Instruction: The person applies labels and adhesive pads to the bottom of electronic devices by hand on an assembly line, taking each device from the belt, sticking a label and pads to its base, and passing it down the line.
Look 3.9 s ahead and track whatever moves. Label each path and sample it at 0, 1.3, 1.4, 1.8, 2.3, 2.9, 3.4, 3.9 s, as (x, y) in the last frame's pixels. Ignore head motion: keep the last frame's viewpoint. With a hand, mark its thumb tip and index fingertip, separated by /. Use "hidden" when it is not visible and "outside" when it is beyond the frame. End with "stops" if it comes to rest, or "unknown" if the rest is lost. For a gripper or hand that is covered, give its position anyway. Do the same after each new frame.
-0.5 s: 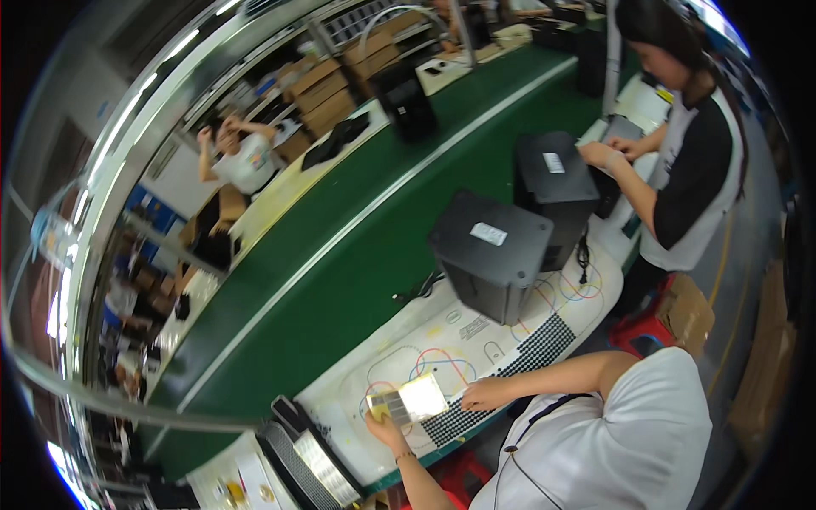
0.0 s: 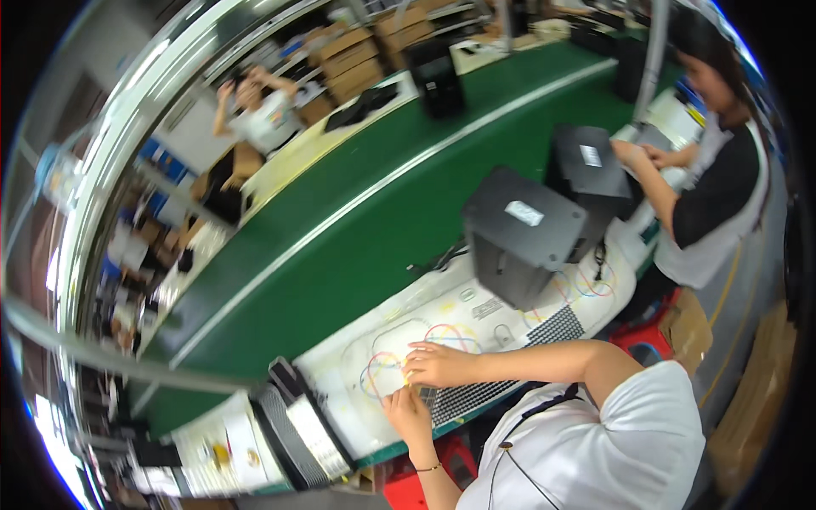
yellow sheet of silver labels: hidden (387, 458) (395, 469) (423, 476) outside outside outside outside
sheet of black adhesive pads: (510, 363) (510, 363) (510, 363) (492, 372) (389, 431) outside outside outside
left hand: (411, 392)/(411, 391) (369, 462)/(365, 459) (377, 470)/(374, 467) (406, 478)/(405, 477) outside outside outside outside
right hand: (422, 384)/(411, 381) (437, 403)/(416, 376) (464, 398)/(442, 370) (458, 392)/(454, 380) (373, 435)/(367, 430) outside outside outside

